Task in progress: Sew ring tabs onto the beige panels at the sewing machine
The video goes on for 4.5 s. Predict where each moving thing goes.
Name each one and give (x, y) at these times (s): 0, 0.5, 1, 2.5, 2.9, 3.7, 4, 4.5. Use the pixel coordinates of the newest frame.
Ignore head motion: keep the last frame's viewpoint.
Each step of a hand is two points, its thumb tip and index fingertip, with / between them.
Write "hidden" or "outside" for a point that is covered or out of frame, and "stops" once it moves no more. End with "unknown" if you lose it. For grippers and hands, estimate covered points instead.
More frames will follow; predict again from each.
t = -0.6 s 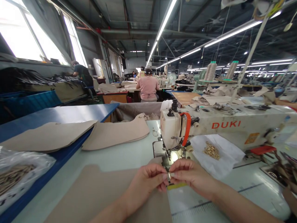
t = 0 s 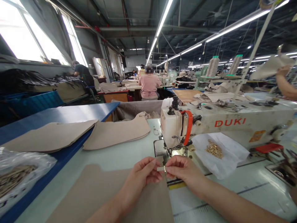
beige panel: (110, 198) (110, 198) (110, 198) (110, 198) (110, 198) (116, 194) (115, 203) (118, 208)
small gold metal ring: (165, 169) (164, 175) (164, 177) (166, 172) (166, 172) (169, 170) (165, 168) hidden
small beige fabric tab: (161, 169) (163, 178) (160, 178) (163, 173) (163, 173) (165, 171) (162, 168) (164, 169)
left hand: (162, 163)/(161, 167) (167, 178)/(164, 177) (165, 178)/(162, 175) (164, 174)/(165, 179) (163, 174)/(164, 180) (155, 170)/(158, 163) (156, 172)/(158, 169) (162, 171)/(164, 175)
right hand: (164, 169)/(167, 168) (165, 176)/(166, 174) (164, 176)/(165, 176) (168, 176)/(167, 176) (168, 175)/(165, 177) (172, 174)/(170, 174) (165, 170)/(167, 172) (165, 170)/(167, 171)

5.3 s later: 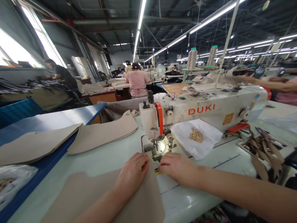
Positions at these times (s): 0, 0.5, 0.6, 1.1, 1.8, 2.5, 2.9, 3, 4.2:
beige panel: (106, 198) (107, 187) (107, 186) (108, 185) (109, 186) (108, 189) (120, 172) (120, 171) (122, 173)
left hand: (147, 161)/(150, 166) (146, 161)/(149, 166) (147, 161)/(149, 166) (150, 160)/(151, 165) (150, 159)/(151, 164) (150, 162)/(155, 162) (156, 151)/(160, 153) (156, 150)/(160, 152) (155, 151)/(158, 149)
right hand: (163, 172)/(159, 175) (153, 177)/(154, 175) (153, 177)/(154, 178) (153, 178)/(154, 178) (153, 176)/(153, 176) (154, 171)/(154, 170) (160, 159)/(159, 158) stops

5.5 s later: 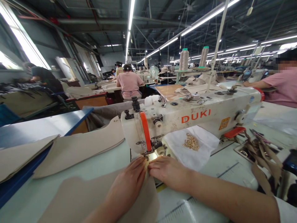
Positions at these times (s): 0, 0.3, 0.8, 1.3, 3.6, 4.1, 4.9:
beige panel: (103, 199) (97, 205) outside outside outside stops
beige panel: (84, 146) (84, 146) (84, 146) (84, 146) hidden hidden outside
left hand: (146, 170)/(150, 163) (144, 175)/(149, 166) outside/(137, 197) (10, 171)/(35, 143) unknown
right hand: (152, 179)/(152, 178) (150, 183)/(151, 182) (146, 206)/(146, 207) (146, 197)/(138, 201) unknown

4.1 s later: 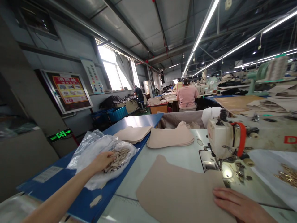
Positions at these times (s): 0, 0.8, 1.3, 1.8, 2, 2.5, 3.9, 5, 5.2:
small gold metal ring: hidden hidden hidden hidden hidden hidden (233, 170) (218, 168) (218, 168)
small beige fabric tab: hidden hidden hidden hidden (163, 157) hidden (216, 171) (214, 169) (214, 169)
left hand: (117, 157)/(114, 162) (116, 156)/(116, 158) (113, 158)/(117, 157) (119, 149)/(122, 148) (161, 160)/(160, 157) (213, 167)/(210, 170) (213, 172)/(212, 177) stops

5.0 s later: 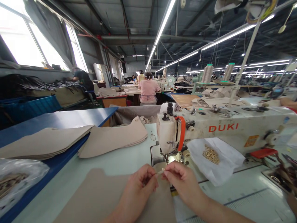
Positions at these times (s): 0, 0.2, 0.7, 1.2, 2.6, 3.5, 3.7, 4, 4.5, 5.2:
beige panel: (114, 198) (114, 198) (114, 198) (114, 198) (114, 198) (122, 197) (118, 203) (114, 214) (117, 215) (121, 208)
small gold metal ring: (163, 170) (163, 170) (161, 176) (162, 176) (162, 178) (169, 178) (180, 179) (167, 176) hidden hidden
small beige fabric tab: (159, 173) (159, 173) (159, 177) (158, 176) (160, 179) (166, 180) (177, 180) (164, 177) (162, 172) hidden
left hand: (158, 175)/(156, 183) (158, 176)/(157, 184) (160, 177)/(160, 184) (160, 172)/(161, 173) (161, 183)/(157, 180) (160, 185)/(163, 176) (162, 192)/(163, 171) (159, 193)/(160, 171) (161, 175)/(164, 182) (162, 174)/(165, 179)
right hand: (165, 172)/(164, 176) (165, 173)/(164, 175) (165, 178)/(163, 179) (161, 175)/(164, 176) (165, 181)/(165, 184) (173, 180)/(172, 184) (181, 182)/(183, 183) (169, 178)/(170, 181) (164, 174)/(165, 177) (178, 189)/(173, 192)

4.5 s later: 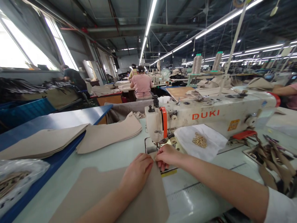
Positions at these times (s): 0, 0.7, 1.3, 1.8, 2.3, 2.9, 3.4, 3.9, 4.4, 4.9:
beige panel: (111, 195) (114, 191) (114, 186) (116, 184) (117, 183) (115, 185) (116, 189) (119, 182) (122, 176) (123, 173)
left hand: (152, 162)/(155, 167) (153, 161)/(156, 165) (154, 161)/(156, 165) (156, 158)/(157, 163) (156, 158)/(157, 163) (156, 158)/(158, 163) (155, 160)/(158, 163) (159, 156)/(162, 158) (160, 151)/(162, 155) (159, 150)/(162, 153)
right hand: (156, 161)/(157, 163) (167, 172)/(164, 174) (160, 182)/(161, 181) (160, 181)/(160, 181) (159, 182)/(160, 181) (159, 178)/(159, 177) (159, 172)/(158, 170) (163, 167)/(162, 165) (164, 163)/(162, 161) (164, 161)/(161, 159)

